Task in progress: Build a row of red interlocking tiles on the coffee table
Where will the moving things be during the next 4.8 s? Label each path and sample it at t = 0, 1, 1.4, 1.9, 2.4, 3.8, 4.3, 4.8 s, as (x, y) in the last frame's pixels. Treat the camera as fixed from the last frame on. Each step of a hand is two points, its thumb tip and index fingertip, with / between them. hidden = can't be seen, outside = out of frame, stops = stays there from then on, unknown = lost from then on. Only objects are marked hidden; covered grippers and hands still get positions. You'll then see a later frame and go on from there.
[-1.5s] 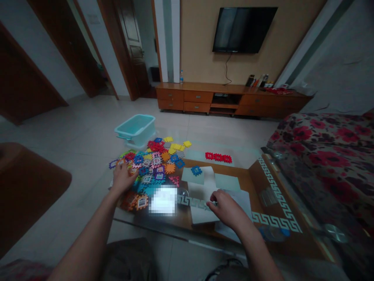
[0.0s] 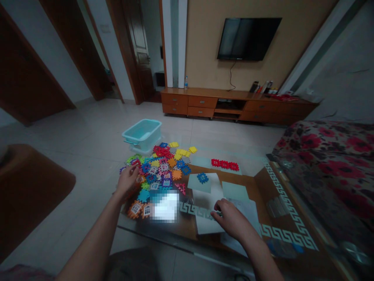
red interlocking square tile: (136, 163) (198, 204) (200, 208) (201, 206) (201, 204) (202, 203) (203, 200) (200, 203)
red interlocking square tile: hidden hidden hidden hidden hidden (170, 180) (188, 196) (195, 202)
left hand: (138, 168)/(139, 165) (196, 205)/(195, 200) (187, 194)/(186, 187) (141, 173)/(134, 172) (143, 172)/(139, 168) (171, 179)/(167, 176) (187, 196)/(183, 189) (193, 204)/(192, 198)
right hand: (215, 212)/(216, 212) (199, 205)/(197, 201) (201, 205)/(200, 207) (203, 204)/(202, 206) (203, 205)/(200, 206) (203, 203)/(203, 204) (203, 202)/(204, 197) (202, 205)/(203, 197)

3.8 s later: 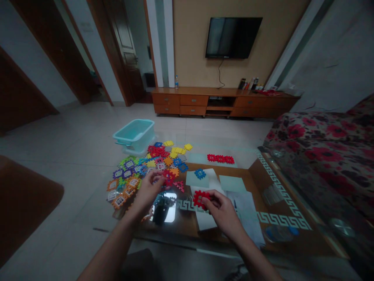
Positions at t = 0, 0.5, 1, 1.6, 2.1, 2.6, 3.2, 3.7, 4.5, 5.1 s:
red interlocking square tile: (202, 198) (202, 195) (200, 198) (198, 199) (197, 201) (194, 204) (194, 207) (194, 210) stops
red interlocking square tile: (167, 178) (186, 192) (194, 198) (195, 200) (194, 201) (192, 204) (193, 207) (192, 210) stops
left hand: (168, 177)/(163, 174) (185, 192)/(181, 186) (192, 199)/(191, 194) (196, 209)/(194, 203) (196, 210)/(193, 201) (194, 204)/(191, 198) (194, 208)/(191, 201) (193, 204)/(194, 203) (193, 204)/(196, 209) (193, 204)/(196, 209)
right hand: (203, 197)/(202, 199) (203, 197)/(203, 191) (202, 199)/(202, 192) (200, 201)/(200, 196) (199, 201)/(197, 195) (193, 217)/(193, 191) (197, 216)/(193, 196) (198, 218)/(192, 199) (196, 220)/(190, 201) (196, 221)/(190, 201)

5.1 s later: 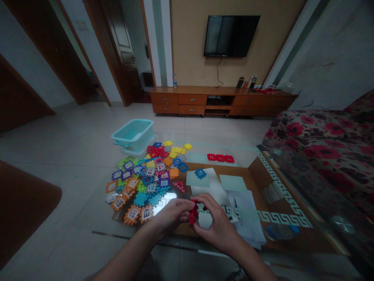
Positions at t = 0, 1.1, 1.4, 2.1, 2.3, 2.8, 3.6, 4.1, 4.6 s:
red interlocking square tile: (193, 212) (190, 207) (191, 207) (190, 207) (190, 207) (196, 200) (200, 198) (202, 194) (217, 176)
red interlocking square tile: (192, 212) (189, 206) (189, 206) (190, 207) (190, 207) (195, 200) (199, 198) (202, 195) (217, 177)
left hand: (195, 205)/(197, 210) (186, 195)/(194, 202) (187, 196)/(194, 202) (186, 196)/(195, 201) (187, 197)/(195, 201) (187, 195)/(189, 198) (196, 203)/(193, 212) (203, 203)/(198, 208) (236, 244)/(223, 229)
right hand: (197, 222)/(191, 202) (201, 217)/(196, 201) (202, 217)/(197, 203) (202, 217)/(197, 203) (202, 217)/(198, 203) (207, 209)/(204, 198) (211, 206)/(208, 195) (213, 202)/(211, 192) (225, 183)/(224, 178)

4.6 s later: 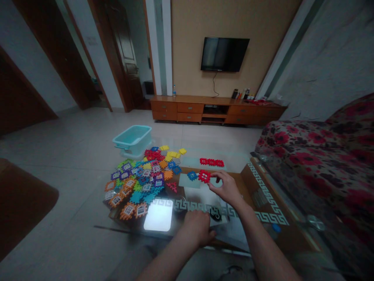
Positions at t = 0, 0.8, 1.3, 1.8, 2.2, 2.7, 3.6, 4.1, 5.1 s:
red interlocking square tile: (204, 176) (232, 165) (229, 164) stops
red interlocking square tile: (204, 177) (232, 166) (229, 165) stops
left hand: (216, 234)/(208, 223) (231, 241)/(227, 229) (229, 235)/(228, 229) (230, 238)/(227, 228) stops
right hand: (210, 183)/(210, 178) (238, 169)/(236, 167) (235, 167)/(233, 165) stops

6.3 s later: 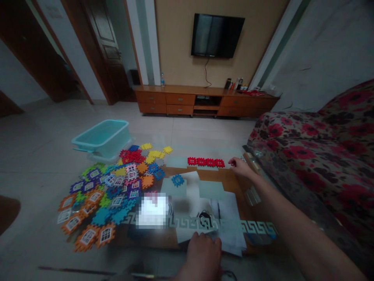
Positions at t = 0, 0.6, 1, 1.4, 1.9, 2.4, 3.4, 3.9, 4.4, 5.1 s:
red tile with white window: (131, 170) (131, 170) (131, 170) (131, 170) (131, 170) (131, 170) (131, 170) hidden hidden (155, 191)
yellow gear-shaped tile: (120, 173) (120, 173) (120, 173) (120, 173) (120, 173) (120, 173) (118, 174) (130, 188) (144, 204) hidden
left hand: (223, 274)/(217, 248) (186, 230)/(183, 219) (161, 205)/(160, 200) (133, 185)/(130, 175) (127, 185)/(130, 183) (115, 181)/(115, 178) (128, 184)/(134, 177) (121, 173)/(128, 170) (120, 172)/(126, 171) (158, 201)/(146, 192)
right hand: (232, 169)/(229, 165) (206, 198)/(201, 196) (188, 222)/(183, 219) (177, 217)/(174, 215) (181, 217)/(179, 213) stops

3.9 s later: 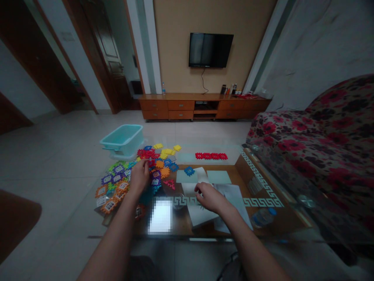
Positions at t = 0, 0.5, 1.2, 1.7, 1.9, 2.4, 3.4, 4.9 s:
red tile with white window: hidden hidden (172, 180) (172, 179) (181, 179) (186, 185) (197, 180) (196, 175)
red interlocking square tile: hidden hidden hidden hidden hidden hidden (157, 174) (181, 175)
yellow gear-shaped tile: (153, 176) (167, 187) hidden hidden hidden (182, 186) (159, 164) (159, 164)
left hand: (147, 163)/(151, 161) (146, 162)/(149, 163) (177, 186)/(165, 181) (176, 182)/(168, 180) (184, 186)/(178, 179) (192, 192)/(188, 181) (160, 173)/(160, 175) (184, 177)/(182, 173)
right hand: (198, 195)/(196, 192) (198, 195)/(195, 193) (198, 196)/(196, 193) (197, 195)/(195, 192) (193, 186)/(193, 181) (192, 184)/(189, 182) (196, 178)/(196, 174) (196, 174)/(197, 172)

